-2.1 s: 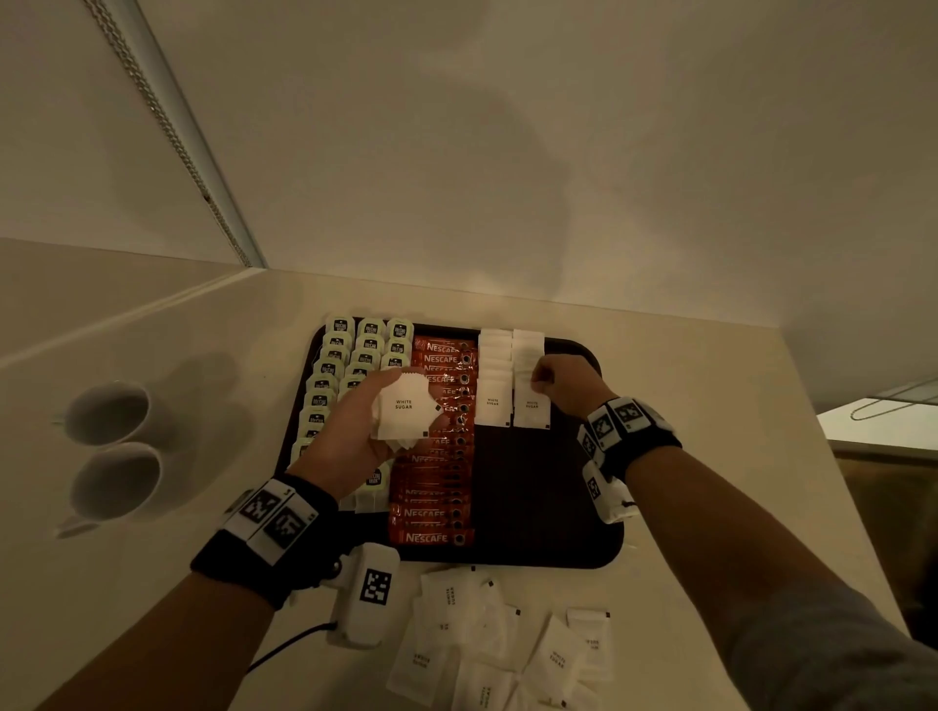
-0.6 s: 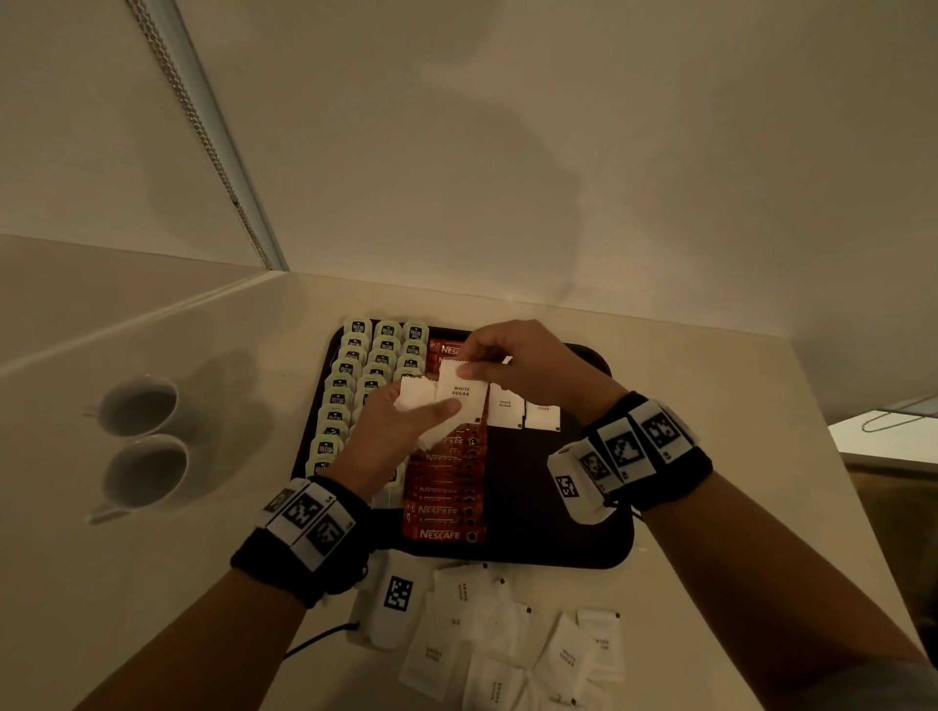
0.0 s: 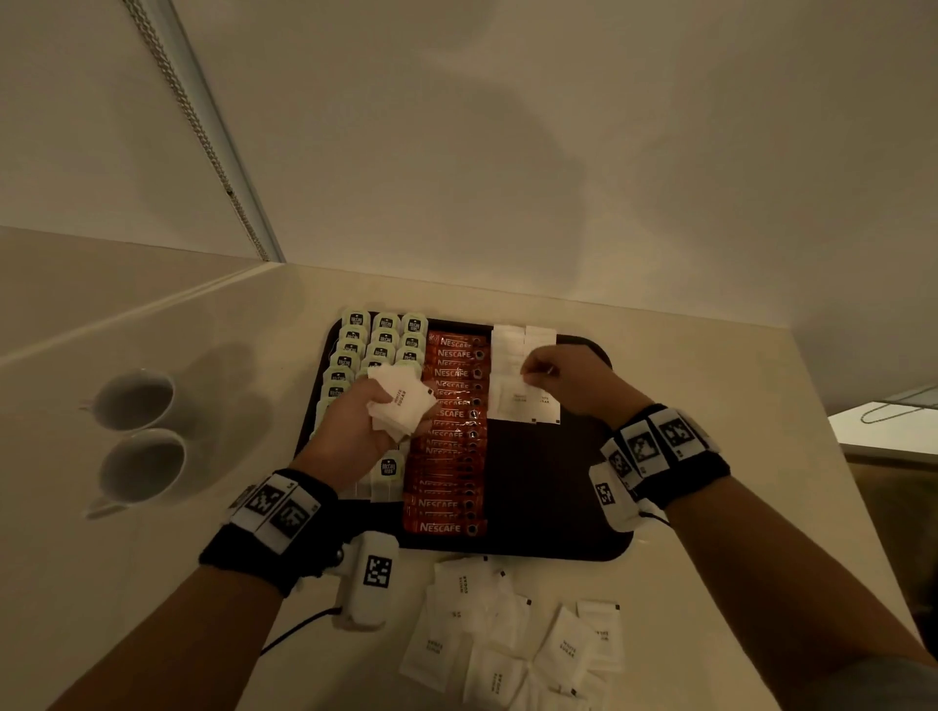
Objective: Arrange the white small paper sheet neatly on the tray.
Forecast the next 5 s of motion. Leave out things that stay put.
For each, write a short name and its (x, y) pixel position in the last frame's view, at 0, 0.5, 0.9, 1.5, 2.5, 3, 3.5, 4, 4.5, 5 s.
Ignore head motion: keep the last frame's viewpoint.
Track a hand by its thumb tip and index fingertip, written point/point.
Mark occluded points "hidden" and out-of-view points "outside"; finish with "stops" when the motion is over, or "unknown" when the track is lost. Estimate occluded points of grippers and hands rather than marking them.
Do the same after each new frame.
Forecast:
bunch of white sugar packets: (399, 400) (395, 390) (408, 400) (425, 389) (428, 394) (420, 396) (423, 398) (440, 396) (425, 387) (398, 393)
white sugar packet: (523, 396) (509, 412) (506, 408) (509, 413) (509, 413) (509, 413) (509, 413) (509, 413) (509, 413) hidden
white sugar packet: hidden hidden hidden hidden (523, 380) (547, 420) stops
white sugar packet: hidden hidden hidden hidden hidden hidden hidden hidden (468, 387) (510, 407)
left hand: (393, 395)/(409, 372) (393, 388)/(416, 361) (395, 360)/(433, 371) (437, 385)/(440, 366) (449, 387)/(454, 378) (430, 384)/(440, 373) (393, 342)/(451, 369) (425, 353)/(457, 361) (460, 401)/(452, 379) (430, 396)/(427, 380)
right hand: (526, 374)/(520, 374) (516, 389)/(514, 385) (510, 383)/(512, 380) (444, 377)/(449, 362) (541, 358)/(532, 358) (559, 401)/(556, 398) (539, 374)/(545, 370) (450, 372)/(449, 357) (459, 357)/(457, 357) (510, 384)/(510, 386)

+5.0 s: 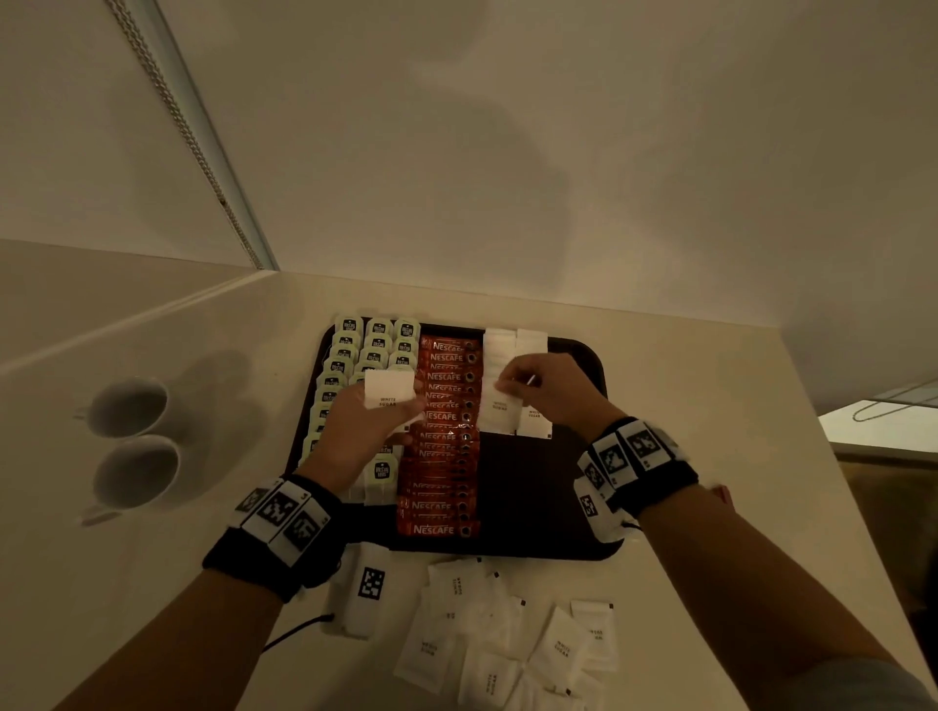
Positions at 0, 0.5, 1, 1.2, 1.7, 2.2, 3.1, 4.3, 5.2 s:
bunch of white sugar packets: (390, 396) (387, 403) (389, 402) (395, 400) (409, 398) (427, 403) hidden hidden hidden
white sugar packet: (500, 408) (502, 428) (497, 423) (499, 425) (499, 425) (499, 425) (499, 425) (499, 425) hidden
white sugar packet: hidden hidden hidden hidden (435, 383) (493, 383) (537, 425) stops
white sugar packet: hidden hidden hidden hidden hidden hidden (427, 394) (463, 403) (498, 439)
left hand: (421, 398)/(418, 383) (387, 381)/(408, 371) (372, 380)/(410, 372) (378, 383)/(407, 373) (434, 390)/(443, 383) (437, 402)/(438, 389) (422, 400)/(428, 379) (453, 425)/(456, 408) (313, 442)/(330, 437)
right hand: (500, 385)/(501, 387) (500, 407)/(499, 406) (502, 399)/(500, 399) (495, 389)/(499, 384) (446, 355)/(440, 352) (505, 355)/(499, 357) (543, 402)/(544, 401) (469, 376)/(467, 378) (511, 412)/(503, 413)

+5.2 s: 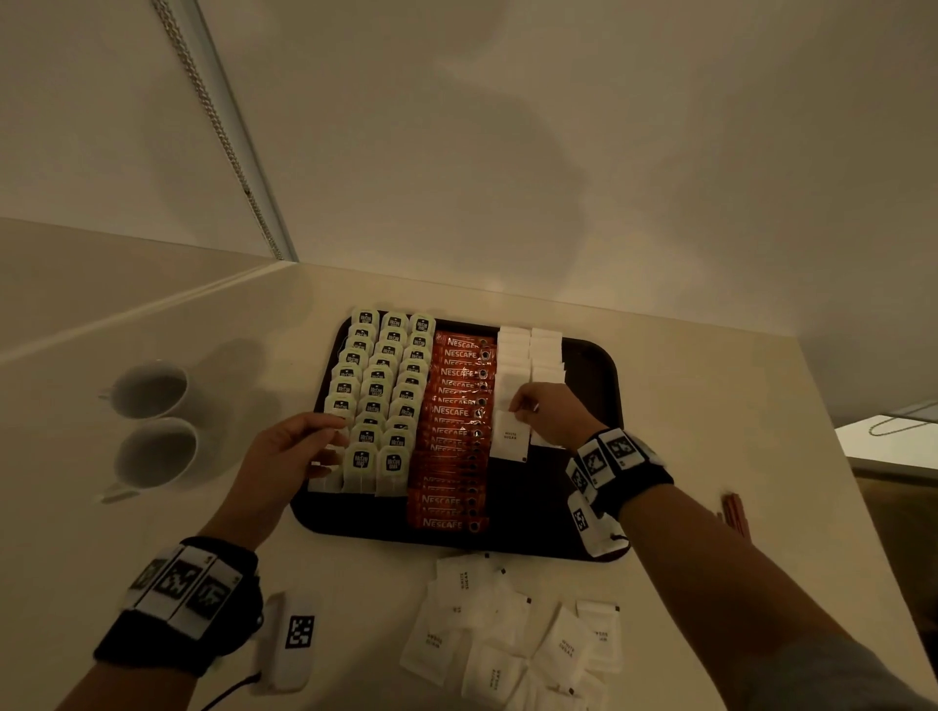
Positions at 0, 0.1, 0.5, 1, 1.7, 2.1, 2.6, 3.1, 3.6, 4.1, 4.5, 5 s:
bunch of white sugar packets: (570, 649) (570, 649) (570, 649) (553, 688) (555, 645) (560, 645) (569, 636) (624, 588) (481, 503) (479, 464) (482, 455) (481, 453)
left hand: (329, 431)/(345, 427) (323, 433)/(342, 428) (383, 475)/(400, 476) (445, 545)/(464, 551) (526, 680)/(556, 628) (546, 644)/(560, 612) (553, 633)/(569, 614) (553, 536)/(546, 536) (452, 424)/(525, 463) (446, 392)/(519, 426) (491, 421)/(516, 419) (514, 435)/(515, 425)
right hand: (523, 410)/(515, 411) (520, 410)/(515, 407) (537, 542)/(534, 532) outside/(553, 601) (546, 651)/(570, 617) (559, 678)/(582, 620) (562, 667)/(585, 622) (615, 584)/(630, 548) (484, 499)/(490, 424) (486, 475)/(491, 433) (503, 446)/(509, 436) (528, 390)/(538, 391)

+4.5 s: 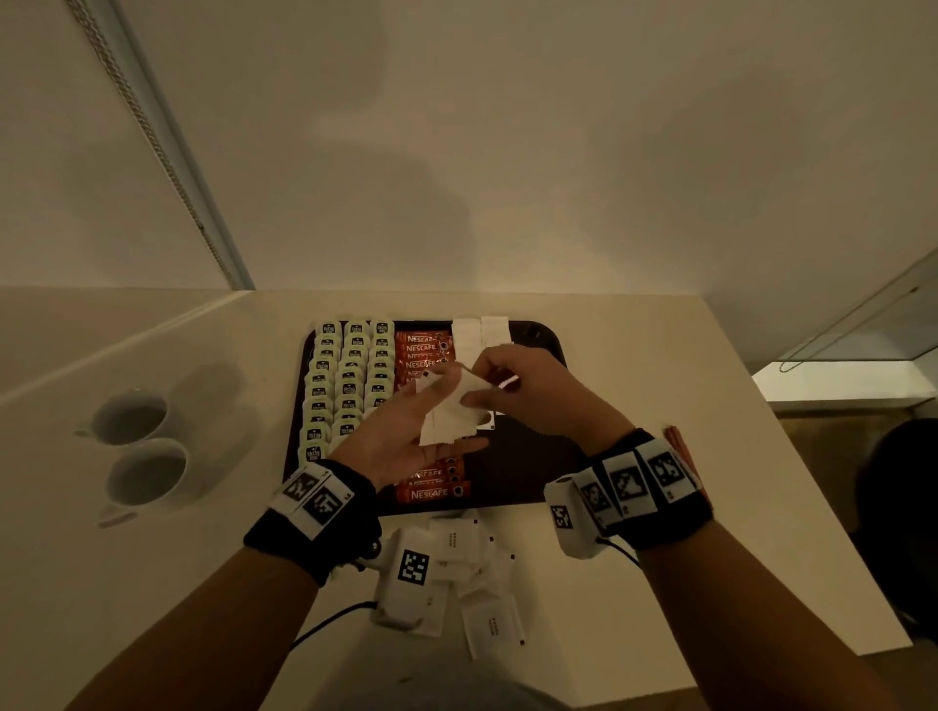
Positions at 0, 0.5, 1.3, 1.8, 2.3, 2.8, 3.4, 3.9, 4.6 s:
bunch of white sugar packets: (451, 406) (452, 409) (404, 401) (408, 397) (420, 383) (398, 385) (388, 403) (380, 401) (378, 368)
white sugar packet: hidden (483, 367) (511, 405) (509, 404) (507, 392) stops
white sugar packet: hidden hidden hidden hidden hidden (439, 362) (480, 404) (478, 418) (476, 414)
left hand: (453, 372)/(475, 374) (476, 392)/(476, 385) (394, 395)/(410, 383) (400, 392)/(403, 386) (429, 379)/(425, 367) (433, 381)/(422, 369) (390, 395)/(400, 378) (380, 394)/(389, 375) (392, 347)/(401, 346)
right hand: (467, 395)/(470, 385) (481, 349)/(490, 350) (515, 391)/(506, 387) (512, 384)/(502, 385) (439, 386)/(428, 362) (448, 345)/(446, 338) (486, 389)/(478, 383) (484, 399)/(476, 398) (421, 348)/(428, 346)

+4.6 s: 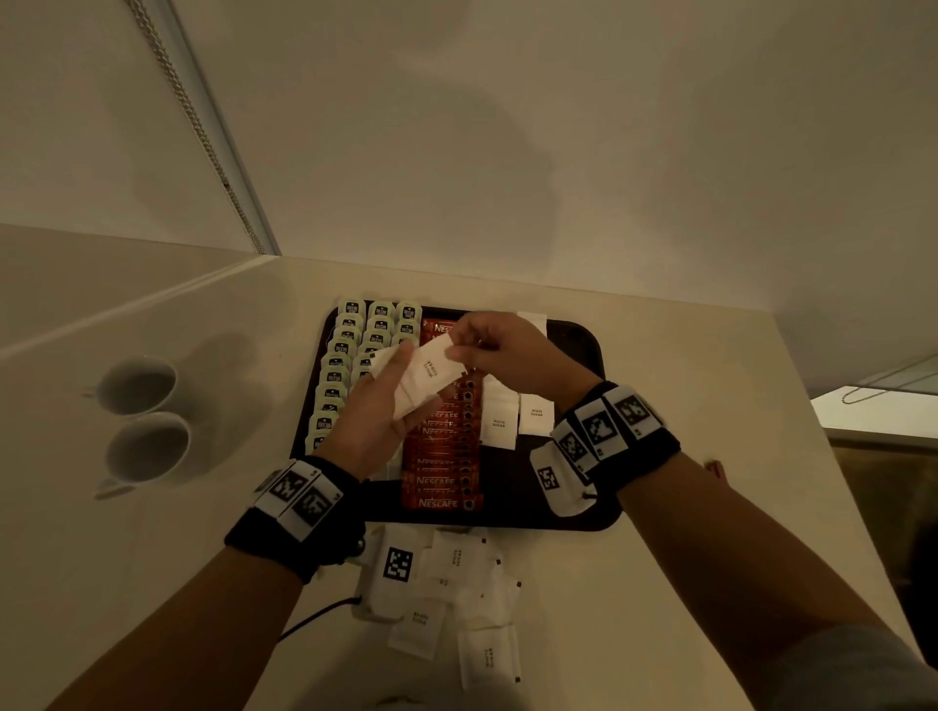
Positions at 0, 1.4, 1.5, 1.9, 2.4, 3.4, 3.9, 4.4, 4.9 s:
bunch of white sugar packets: (396, 374) (401, 403) (393, 404) (401, 415) (415, 406) (414, 369) (410, 388) hidden hidden
white sugar packet: (431, 369) (552, 427) (552, 439) (537, 429) stops
white sugar packet: hidden hidden hidden hidden hidden (453, 369) (461, 373) (509, 454) (500, 438)
left hand: (415, 348)/(425, 347) (392, 389)/(416, 387) (378, 386)/(400, 382) (383, 382)/(430, 392) (398, 369)/(437, 382) (447, 373)/(442, 355) (447, 387)/(444, 372) (397, 380)/(398, 365) (400, 391)/(404, 372)
right hand: (447, 352)/(454, 353) (557, 406)/(554, 403) (558, 421)/(554, 418) (548, 411)/(545, 408) (507, 384)/(512, 376) (454, 368)/(456, 349) (467, 344)/(460, 337) (515, 430)/(507, 426) (509, 415)/(504, 412)

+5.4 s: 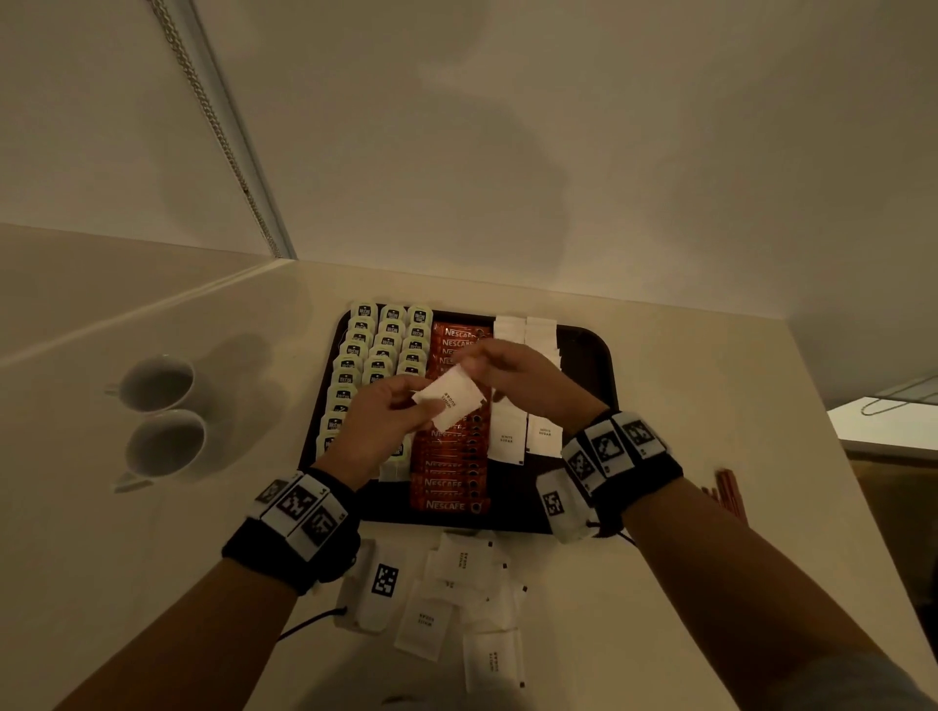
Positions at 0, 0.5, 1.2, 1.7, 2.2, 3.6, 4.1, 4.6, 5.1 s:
white sugar packet: (450, 397) (453, 391) (544, 421) (545, 449) (543, 453) (543, 453) (543, 453) hidden hidden
bunch of white sugar packets: (467, 601) (467, 601) (467, 601) (467, 601) (467, 601) (464, 570) (467, 651) (448, 547) (435, 483)
left hand: (438, 403)/(440, 388) (448, 360)/(451, 360) (443, 421)/(449, 410) (336, 465)/(351, 459) (349, 483)/(363, 479) (441, 611)/(424, 552) (431, 595)/(423, 554) (406, 464)/(463, 482) (430, 420)/(486, 437)
right hand: (465, 361)/(458, 369) (454, 373)/(460, 361) (549, 395)/(544, 396) (553, 427)/(553, 426) (532, 453)/(533, 449) (472, 569)/(494, 530) (484, 688)/(468, 619) (462, 565)/(461, 469) (434, 491)/(440, 395)

